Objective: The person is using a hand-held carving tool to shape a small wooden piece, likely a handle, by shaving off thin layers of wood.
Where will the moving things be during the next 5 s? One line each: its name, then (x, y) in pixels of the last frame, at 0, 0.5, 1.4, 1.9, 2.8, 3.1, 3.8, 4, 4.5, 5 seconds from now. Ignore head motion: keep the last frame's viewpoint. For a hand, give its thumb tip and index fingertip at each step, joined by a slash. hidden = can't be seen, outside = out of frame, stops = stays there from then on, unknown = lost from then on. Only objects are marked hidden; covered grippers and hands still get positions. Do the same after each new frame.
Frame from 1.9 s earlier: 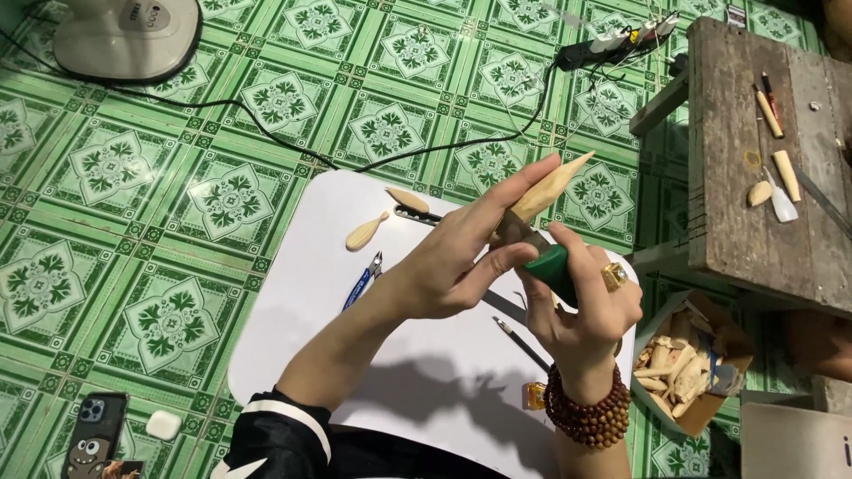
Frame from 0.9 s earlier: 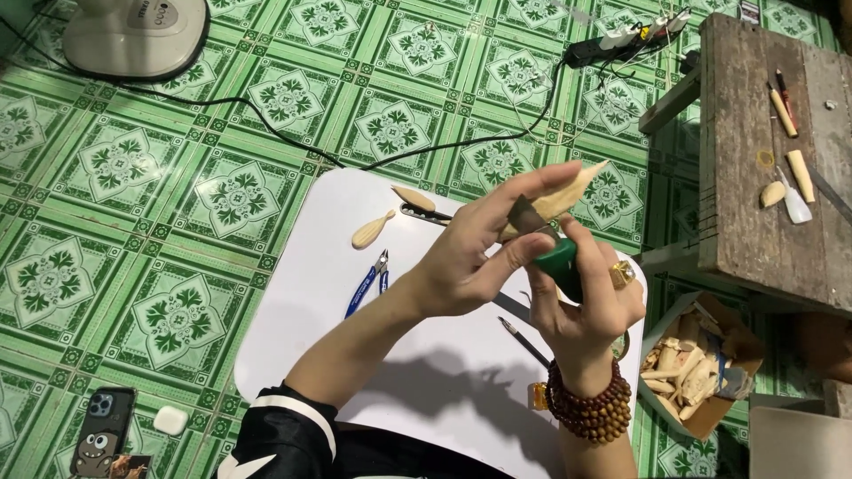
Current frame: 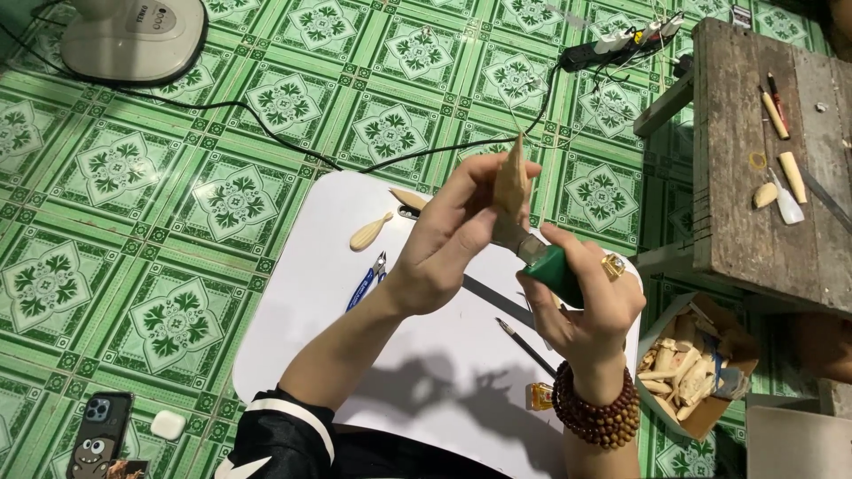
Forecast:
pointed leaf-shaped wooden piece: (513, 189) (538, 222) (559, 194) (570, 213) (552, 207) (563, 203) (534, 211) (533, 208) (521, 214) (547, 221)
green-handled carving knife: (543, 262) (594, 257) (565, 258) (565, 268) (618, 247) (577, 257) (553, 269) (553, 266) (613, 258) (560, 271)
left hand: (497, 210)/(530, 171) (540, 245)/(537, 213) (532, 235)/(565, 163) (546, 271)/(573, 189) (546, 237)/(569, 172) (536, 237)/(573, 178) (539, 277)/(538, 161) (534, 260)/(548, 178) (557, 271)/(552, 186) (546, 273)/(562, 186)
right hand: (524, 274)/(552, 231) (576, 266)/(589, 225) (553, 281)/(577, 225) (555, 291)/(581, 232) (604, 267)/(629, 216) (566, 276)/(588, 220) (543, 286)/(559, 230) (538, 283)/(571, 227) (596, 275)/(637, 221) (553, 295)/(573, 234)

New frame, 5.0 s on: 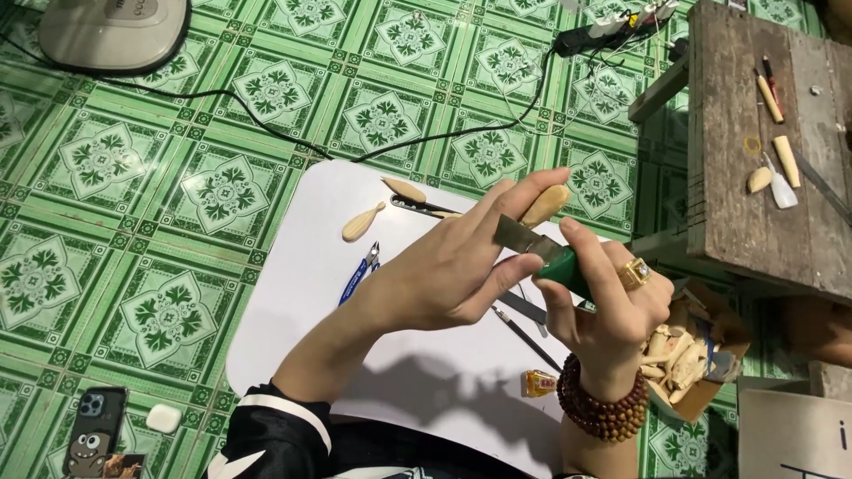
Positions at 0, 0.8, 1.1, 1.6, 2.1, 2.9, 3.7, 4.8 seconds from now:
pointed leaf-shaped wooden piece: (542, 208) (522, 204) (538, 209) (535, 241) (543, 206) (548, 200) (543, 223) (551, 215)
green-handled carving knife: (555, 259) (612, 250) (554, 254) (617, 247) (567, 253) (573, 254) (609, 248) (564, 262)
left hand: (541, 261)/(557, 172) (522, 225)/(544, 179) (532, 262)/(561, 157) (555, 268)/(548, 231) (549, 260)/(565, 179) (549, 254)/(564, 168) (564, 262)/(561, 202) (547, 266)/(573, 179)
right hand: (548, 284)/(568, 221) (593, 274)/(630, 212) (542, 276)/(569, 215) (600, 266)/(640, 216) (554, 275)/(577, 212) (562, 276)/(587, 213) (593, 269)/(632, 209) (553, 284)/(582, 226)

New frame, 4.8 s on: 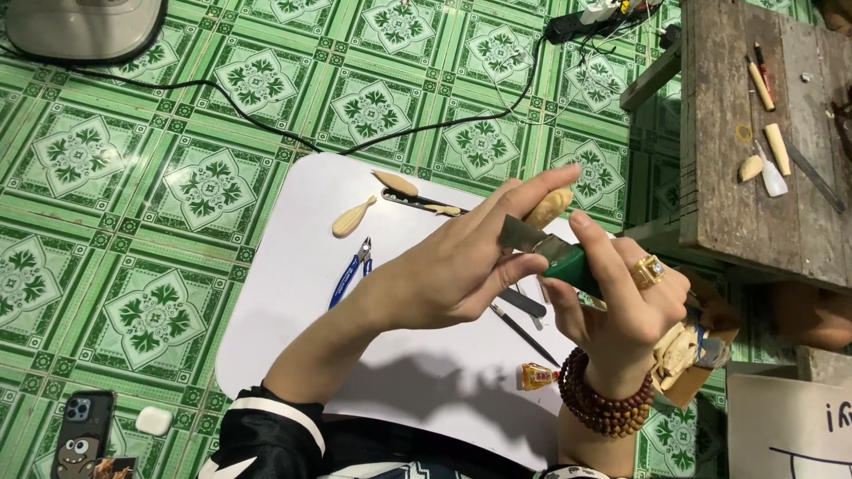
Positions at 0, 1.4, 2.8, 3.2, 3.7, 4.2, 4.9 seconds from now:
pointed leaf-shaped wooden piece: (547, 209) (541, 229) (542, 192) (517, 211) (512, 205) (537, 204) (572, 249)
green-handled carving knife: (560, 257) (619, 230) (567, 244) (569, 243) (611, 235) (588, 241) (672, 246)
left hand: (544, 262)/(569, 171) (566, 284)/(569, 188) (548, 249)/(559, 158) (542, 240)/(537, 197) (532, 228)/(540, 193) (539, 228)/(509, 202) (560, 269)/(586, 226)
right hand: (550, 280)/(579, 218) (599, 251)/(643, 190) (556, 264)/(578, 206) (557, 261)/(589, 208) (596, 253)/(615, 200) (576, 260)/(589, 209) (601, 246)/(595, 241)

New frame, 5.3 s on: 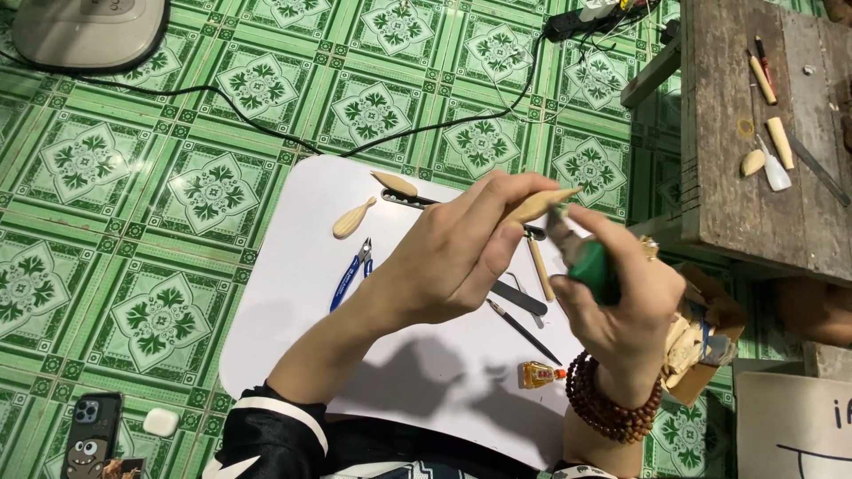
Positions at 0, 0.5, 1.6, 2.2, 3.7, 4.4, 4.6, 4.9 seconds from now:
pointed leaf-shaped wooden piece: (534, 206) (538, 218) (534, 187) (536, 202) (518, 192) (511, 178) (519, 174) (519, 190)
green-handled carving knife: (580, 257) (556, 261) (551, 248) (546, 251) (589, 222) (597, 226) (594, 222) (603, 225)
left hand: (517, 225)/(555, 188) (533, 263)/(547, 205) (543, 258)/(538, 134) (540, 255)/(554, 182) (526, 208)/(532, 169) (520, 204)/(524, 137) (514, 204)/(527, 134) (528, 226)/(520, 163)
right hand: (557, 280)/(578, 215) (545, 278)/(565, 221) (535, 266)/(553, 217) (532, 256)/(551, 210) (563, 227)/(608, 187) (572, 234)/(593, 192) (570, 232)/(591, 192) (586, 230)/(595, 190)

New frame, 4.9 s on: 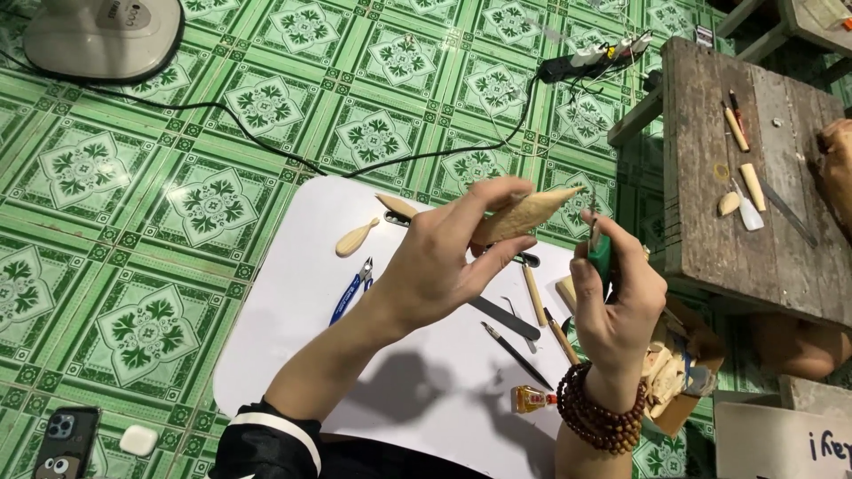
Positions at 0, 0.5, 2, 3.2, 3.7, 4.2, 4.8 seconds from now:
pointed leaf-shaped wooden piece: (524, 216) (550, 249) (553, 228) (540, 225) (548, 231) stops
green-handled carving knife: (598, 251) (656, 272) (551, 274) (546, 266) (551, 283) (554, 284) (545, 279)
left hand: (531, 249)/(526, 191) (536, 266)/(541, 236) (541, 278)/(571, 204) (551, 285)/(555, 211) (538, 289)/(562, 204) (544, 291)/(562, 215) (540, 296)/(559, 219)
right hand: (583, 256)/(590, 220) (610, 262)/(599, 243) (547, 291)/(558, 249) (538, 277)/(560, 241) (546, 297)/(557, 255) (544, 298)/(567, 254) (534, 287)/(558, 252)

